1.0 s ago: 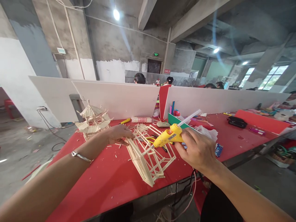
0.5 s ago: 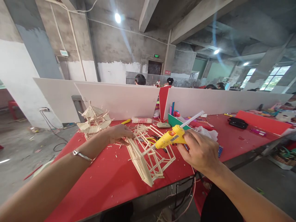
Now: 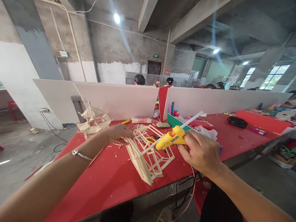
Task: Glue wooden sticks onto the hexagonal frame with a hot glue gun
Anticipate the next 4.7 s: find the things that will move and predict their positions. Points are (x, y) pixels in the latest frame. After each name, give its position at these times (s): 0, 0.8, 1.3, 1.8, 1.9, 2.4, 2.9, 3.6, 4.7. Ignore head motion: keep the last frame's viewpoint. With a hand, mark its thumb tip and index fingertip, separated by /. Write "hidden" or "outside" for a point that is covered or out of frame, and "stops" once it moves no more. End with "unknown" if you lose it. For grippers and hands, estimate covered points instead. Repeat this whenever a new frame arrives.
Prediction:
yellow hot glue gun: (172, 138) (171, 139) (167, 139) (165, 137) (165, 137) (163, 136) (166, 125) (164, 123) (159, 124)
left hand: (136, 138)/(133, 138) (137, 137)/(134, 138) (138, 137)/(135, 138) (141, 138)/(137, 138) (141, 138)/(137, 138) (139, 138)/(138, 138) (140, 138)/(139, 139) (140, 141)/(136, 143) (137, 141)/(133, 145)
right hand: (184, 139)/(183, 138) (183, 139)/(182, 138) (179, 140)/(177, 138) (178, 138)/(174, 134) (178, 137)/(174, 134) (176, 137)/(172, 131) (168, 132)/(177, 125) (169, 129)/(175, 123) (169, 128)/(169, 125)

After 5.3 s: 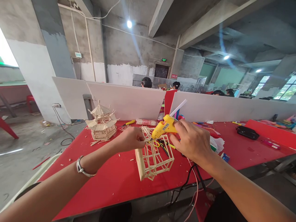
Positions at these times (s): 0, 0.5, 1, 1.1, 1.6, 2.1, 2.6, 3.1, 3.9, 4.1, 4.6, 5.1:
yellow hot glue gun: (165, 127) (163, 129) (160, 133) (160, 133) (160, 134) (156, 134) (164, 126) (164, 126) (164, 125) (163, 125) (164, 124) (173, 127)
hexagonal wooden stick frame: (154, 157) (147, 154) (146, 156) (146, 157) (146, 158) (148, 158) (149, 158) (151, 159) (155, 162) (155, 162) (154, 163) (149, 159)
left hand: (143, 144)/(139, 147) (138, 144)/(135, 147) (138, 147)/(135, 150) (138, 147)/(135, 150) (138, 147)/(134, 150) (140, 148)/(137, 151) (138, 147)/(136, 150) (137, 147)/(134, 151) (139, 149)/(139, 154) (138, 149)/(138, 153) (139, 149)/(138, 153) (136, 147)/(133, 152)
right hand: (176, 131)/(175, 128) (175, 132)/(173, 129) (171, 134)/(169, 130) (172, 134)/(169, 130) (171, 136)/(169, 132) (169, 136)/(165, 131) (172, 131)/(174, 125) (171, 131)/(174, 126) (172, 130)/(174, 128) (172, 130)/(173, 126) (171, 130)/(176, 126) (181, 132)/(184, 129)

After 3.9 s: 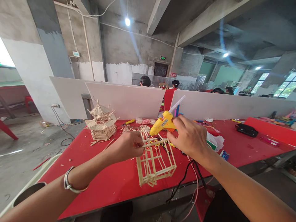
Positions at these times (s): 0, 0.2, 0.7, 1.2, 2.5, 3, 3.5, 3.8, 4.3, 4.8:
yellow hot glue gun: (163, 123) (163, 123) (164, 123) (173, 125) (173, 126) (175, 124) (176, 124) (173, 124) (170, 125) (170, 126)
hexagonal wooden stick frame: (155, 161) (155, 161) (154, 162) (149, 158) (148, 159) (148, 159) (147, 157) (146, 157) (144, 157) (139, 159)
left hand: (139, 149)/(139, 153) (138, 149)/(138, 153) (139, 148)/(138, 152) (135, 146)/(133, 151) (134, 148)/(134, 153) (135, 147)/(133, 152) (134, 146)/(131, 153) (134, 146)/(130, 153) (132, 146)/(129, 153) (130, 144)/(126, 145)
right hand: (172, 129)/(174, 126) (172, 129)/(173, 125) (171, 129)/(176, 125) (181, 131)/(184, 127) (184, 130)/(184, 129) (186, 129)/(186, 127) (180, 130)/(186, 125) (182, 129)/(183, 126) (181, 129)/(180, 126) (182, 129)/(180, 127)

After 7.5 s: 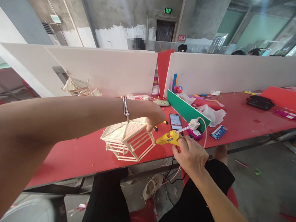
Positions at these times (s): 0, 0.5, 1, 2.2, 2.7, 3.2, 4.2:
yellow hot glue gun: (170, 138) (170, 138) (170, 138) (167, 141) (159, 154) (155, 154) (154, 154)
right hand: (179, 143)/(179, 142) (179, 142)/(179, 141) (178, 141)/(179, 141) (174, 144)/(175, 139) (165, 156)/(167, 153) (164, 156)/(163, 155) (162, 156)/(162, 153)

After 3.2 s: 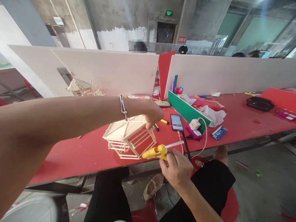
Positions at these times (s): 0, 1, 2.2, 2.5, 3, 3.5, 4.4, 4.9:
yellow hot glue gun: (157, 153) (156, 152) (162, 137) (161, 130) (173, 103) (151, 84) (115, 89) (112, 89)
hexagonal wooden stick frame: (129, 138) (129, 138) (131, 128) (125, 126) (135, 120) (129, 132) (126, 133) (124, 133)
left hand: (146, 128)/(148, 127) (144, 128)/(150, 129) (154, 109)/(154, 109) (136, 105)/(143, 105) (120, 98)/(119, 97) (106, 125)/(105, 126) (106, 134)/(105, 135) (105, 134)/(103, 135)
right hand: (165, 155)/(165, 153) (164, 155)/(164, 152) (164, 140)/(171, 136) (161, 133)/(169, 129) (170, 106)/(182, 104) (161, 88)/(168, 83) (126, 90)/(123, 84) (124, 89)/(120, 84)

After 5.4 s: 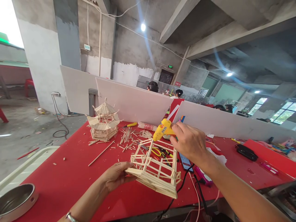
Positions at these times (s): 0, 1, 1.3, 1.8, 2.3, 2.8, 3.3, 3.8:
right hand: (176, 132)/(173, 128) (175, 131)/(175, 127) (169, 132)/(175, 126) (174, 132)/(174, 127) (174, 131)/(175, 127) (173, 132)/(173, 127) (176, 133)/(173, 128) (178, 133)/(175, 131)

